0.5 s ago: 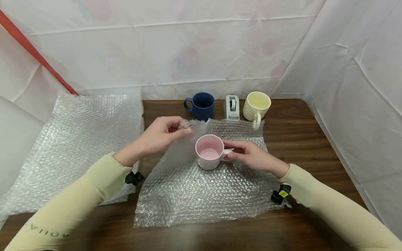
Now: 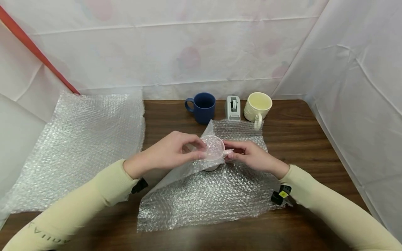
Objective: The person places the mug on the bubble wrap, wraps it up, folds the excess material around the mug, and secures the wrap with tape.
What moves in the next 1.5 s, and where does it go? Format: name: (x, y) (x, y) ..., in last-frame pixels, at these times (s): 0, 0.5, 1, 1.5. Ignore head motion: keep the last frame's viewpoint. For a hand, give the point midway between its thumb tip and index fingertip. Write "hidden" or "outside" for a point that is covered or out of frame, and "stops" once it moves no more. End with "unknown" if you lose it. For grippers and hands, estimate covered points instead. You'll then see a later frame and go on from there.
right hand: (220, 149) (220, 149) (220, 151) (234, 144)

